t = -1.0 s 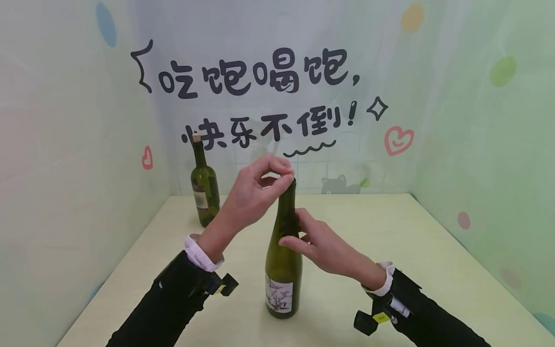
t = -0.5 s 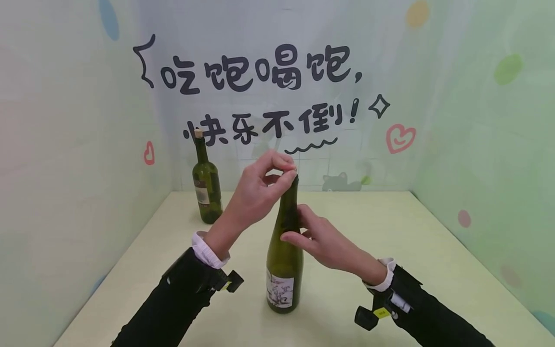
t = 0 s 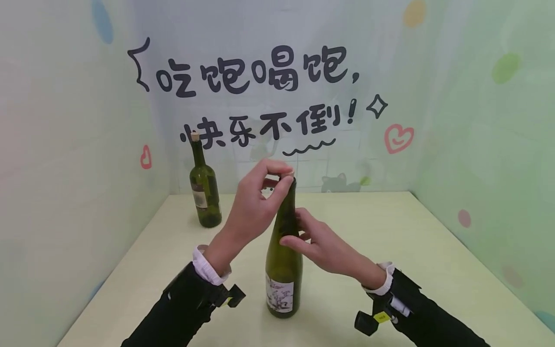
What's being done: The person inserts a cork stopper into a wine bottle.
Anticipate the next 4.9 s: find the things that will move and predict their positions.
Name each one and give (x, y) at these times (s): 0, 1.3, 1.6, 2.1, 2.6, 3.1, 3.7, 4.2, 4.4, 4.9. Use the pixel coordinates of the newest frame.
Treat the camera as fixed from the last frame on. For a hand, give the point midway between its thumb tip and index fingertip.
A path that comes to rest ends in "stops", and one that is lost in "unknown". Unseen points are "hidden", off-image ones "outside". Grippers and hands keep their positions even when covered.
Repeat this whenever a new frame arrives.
green wine bottle with floral label: (284, 253) (285, 252) (285, 252) (285, 250) (285, 248) (281, 241) (270, 224) (262, 210) (260, 204) (252, 191)
tan cork stopper: (288, 173) (287, 173) (287, 173) (286, 172) (285, 171) (281, 166) (267, 153) (259, 144) (255, 140) (248, 131)
left hand: (288, 176) (276, 234) (279, 246) (280, 250) (279, 249) (276, 242) (266, 225) (258, 211) (255, 205) (247, 191)
right hand: (278, 226) (293, 246) (305, 254) (324, 260) (344, 255) (360, 252) (369, 251) (376, 248) (378, 247) (382, 247)

